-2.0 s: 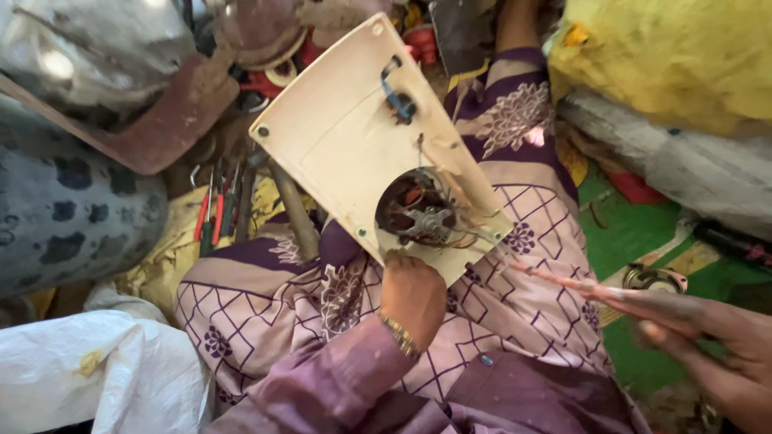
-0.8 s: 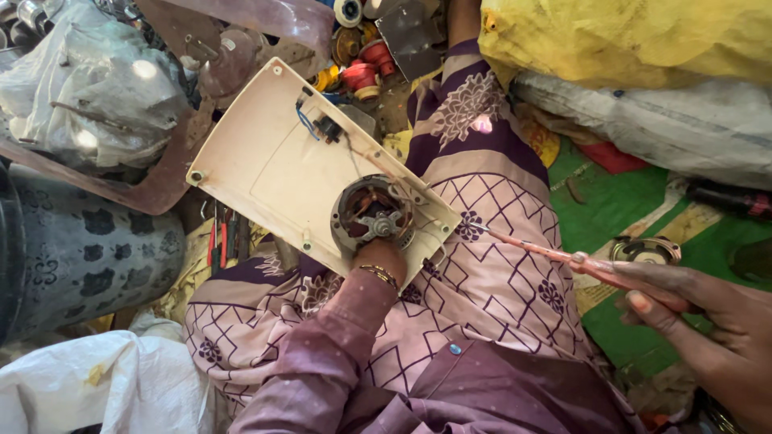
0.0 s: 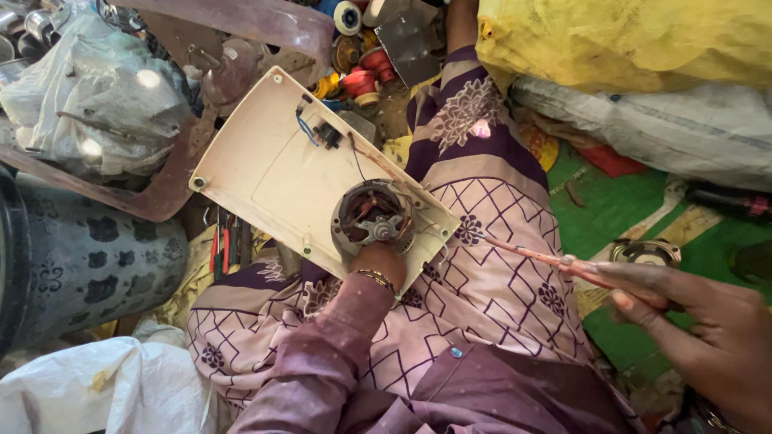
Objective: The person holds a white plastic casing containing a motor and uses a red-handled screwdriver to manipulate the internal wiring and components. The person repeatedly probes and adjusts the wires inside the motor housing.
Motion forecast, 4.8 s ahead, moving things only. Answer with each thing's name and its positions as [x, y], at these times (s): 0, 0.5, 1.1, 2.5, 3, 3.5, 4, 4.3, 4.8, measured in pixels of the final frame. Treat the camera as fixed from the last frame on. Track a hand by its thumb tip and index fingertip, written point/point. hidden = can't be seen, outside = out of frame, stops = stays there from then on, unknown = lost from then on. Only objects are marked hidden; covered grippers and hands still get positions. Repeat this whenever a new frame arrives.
white plastic casing with motor: [322, 178] [321, 179] [316, 177] [304, 185] [287, 180] [314, 175] [288, 171] stops
red-handled screwdriver: [569, 265] [569, 269] [568, 266] [419, 311] [398, 308] stops
left hand: [393, 247]/[390, 254] [395, 252]/[391, 254] [393, 257]/[389, 270] [241, 255]/[211, 233] [168, 167]/[181, 151] [238, 180]/[235, 178] [199, 185]/[216, 164] stops
right hand: [620, 297]/[607, 266] [618, 299]/[607, 264] [616, 298]/[602, 265] [442, 339]/[427, 308] [411, 344]/[397, 312] [431, 345]/[393, 313] [420, 345]/[402, 319] [433, 352]/[399, 316] [442, 358]/[403, 319]

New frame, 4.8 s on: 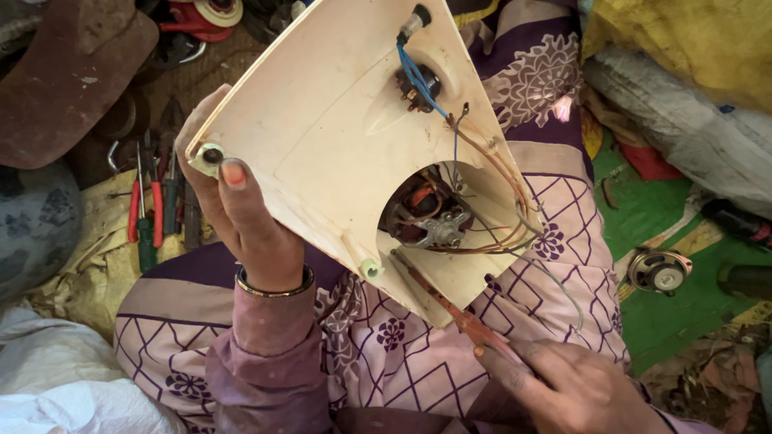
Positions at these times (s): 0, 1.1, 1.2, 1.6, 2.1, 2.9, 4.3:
red-handled screwdriver: [475, 330] [479, 307] [476, 308] [449, 305] [471, 309] [461, 314] [451, 307]
left hand: [229, 168]/[225, 108] [239, 157]/[230, 89] [226, 152]/[228, 98] [210, 143]/[213, 104] [231, 147]/[230, 106] [234, 155]/[227, 102] [461, 362]/[486, 303]
right hand: [535, 390]/[494, 348] [492, 331]/[483, 302] [484, 329]/[471, 296] [497, 358]/[458, 301] [470, 335]/[492, 320] [490, 370]/[474, 339] [481, 386]/[464, 363]

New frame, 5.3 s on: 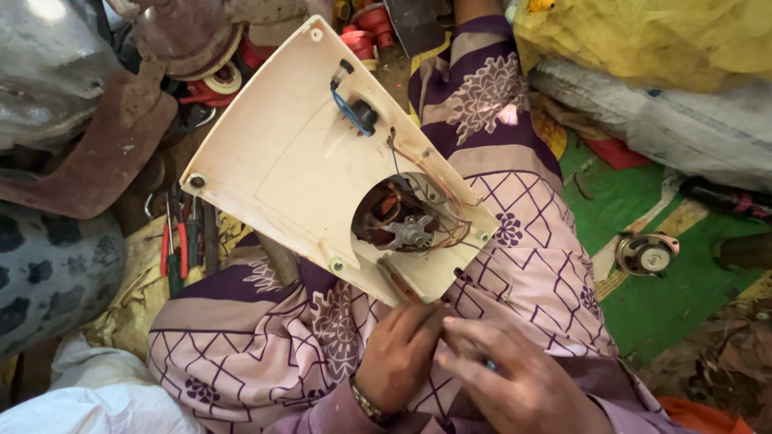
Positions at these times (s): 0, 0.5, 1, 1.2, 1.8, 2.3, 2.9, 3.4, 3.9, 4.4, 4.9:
red-handled screwdriver: [410, 294] [407, 292] [331, 379] [189, 403] [153, 307] [151, 297] [161, 290] [165, 285] [172, 281] [181, 283] [187, 277]
left hand: [438, 342]/[446, 306] [440, 330]/[440, 303] [357, 350]/[337, 329] [159, 342]/[115, 334] [140, 307]/[126, 290] [139, 296]/[135, 284] [144, 287]/[144, 274] [143, 283]/[142, 269] [149, 277]/[145, 264] [157, 282]/[153, 267] [165, 275]/[160, 263]
right hand: [472, 387]/[455, 360] [462, 398]/[449, 349] [485, 348]/[460, 318] [439, 316]/[406, 288] [382, 290]/[373, 282] [388, 293]/[382, 284] [387, 292]/[384, 289] [389, 296]/[384, 288] [388, 293]/[385, 288] [383, 287]/[377, 281] [383, 286]/[370, 273]

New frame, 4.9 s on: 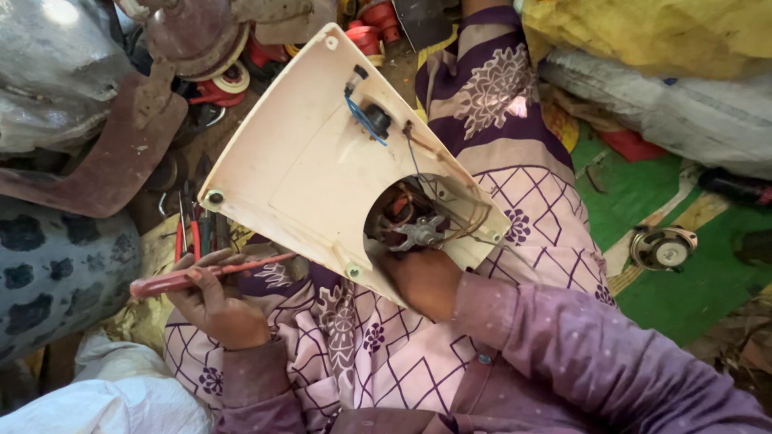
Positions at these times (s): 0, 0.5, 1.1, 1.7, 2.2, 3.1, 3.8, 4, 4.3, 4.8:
white plastic casing with motor: [345, 169] [345, 168] [347, 165] [349, 168] [346, 167] [343, 170] [343, 170] [343, 170] [343, 170] [310, 157]
red-handled screwdriver: [211, 272] [213, 273] [208, 272] [209, 273] [209, 273] [200, 276] [458, 354] [515, 332] [517, 342] [512, 324]
left hand: [191, 270]/[186, 259] [191, 269]/[189, 258] [185, 269]/[183, 257] [186, 269]/[184, 259] [185, 269]/[182, 259] [175, 278]/[172, 265] [468, 418]/[507, 396] [446, 362]/[447, 325] [216, 196]/[172, 157] [156, 144]/[168, 121]
right hand: [400, 280]/[388, 267] [400, 278]/[384, 261] [406, 281]/[386, 259] [405, 277]/[383, 255] [400, 278]/[382, 253] [410, 288]/[388, 263] [518, 377]/[459, 338] [520, 366]/[482, 306] [535, 378]/[501, 324] [556, 366]/[532, 334]

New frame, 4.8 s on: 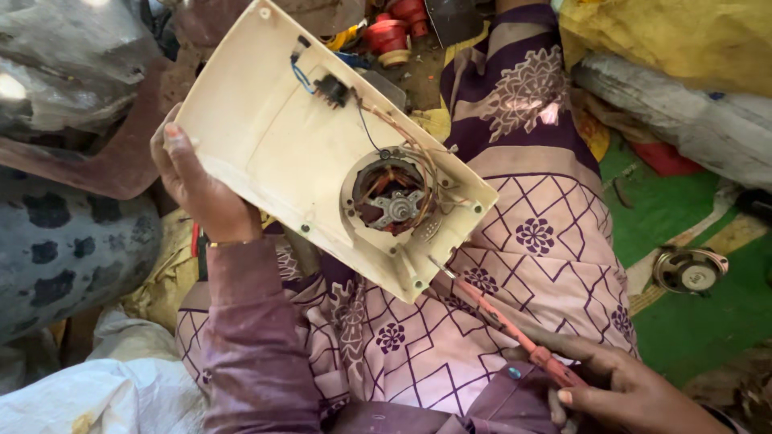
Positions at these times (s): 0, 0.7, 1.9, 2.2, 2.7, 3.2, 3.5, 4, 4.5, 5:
white plastic casing with motor: [323, 152] [332, 158] [341, 180] [358, 186] [357, 189] [358, 191] [358, 192] [357, 193] [353, 191] [347, 195]
red-handled screwdriver: [521, 339] [509, 334] [469, 335] [455, 323] [447, 317] [447, 316] [447, 312] [440, 297] [424, 285] [420, 272]
left hand: [169, 134]/[183, 112] [178, 156]/[189, 129] [286, 104]/[308, 53] [313, 119]/[325, 57] [314, 126]/[321, 66] [311, 131]/[318, 68] [309, 132]/[316, 69] [315, 134]/[323, 66] [297, 132]/[318, 67] [279, 133]/[297, 71]
right hand: [564, 390]/[542, 351] [548, 383]/[525, 342] [500, 352]/[467, 331] [482, 329]/[451, 318] [469, 321]/[441, 307] [467, 318]/[437, 306] [468, 318]/[434, 309] [453, 303]/[425, 296] [437, 306]/[408, 285] [435, 301]/[431, 273]

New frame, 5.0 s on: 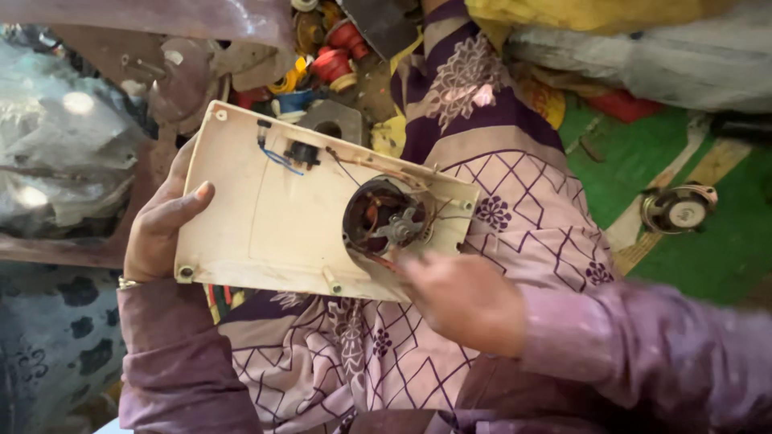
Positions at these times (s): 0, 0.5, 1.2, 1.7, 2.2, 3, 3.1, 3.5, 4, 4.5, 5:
white plastic casing with motor: [309, 215] [312, 207] [314, 208] [315, 209] [312, 209] [310, 196] stops
red-handled screwdriver: [391, 268] [412, 280] [411, 285] [426, 276] [420, 279] [386, 275] [385, 275] [388, 274] [393, 273] [389, 282] [385, 285]
left hand: [208, 186]/[220, 124] [214, 184]/[221, 122] [213, 191]/[220, 125] [214, 190]/[221, 125] [210, 190]/[215, 129] [412, 304]/[401, 279] [406, 298]/[395, 278] [416, 317]/[411, 284] [414, 302]/[411, 276] [411, 299]/[410, 273] [419, 308]/[410, 279]
right hand: [408, 291]/[403, 266] [432, 313]/[445, 298] [443, 326]/[429, 281] [451, 311]/[446, 273] [430, 307]/[422, 268] [419, 324]/[423, 309] [419, 334]/[426, 318] [439, 345]/[423, 326] [446, 349]/[432, 334] [433, 348]/[423, 330] [419, 355]/[424, 330]

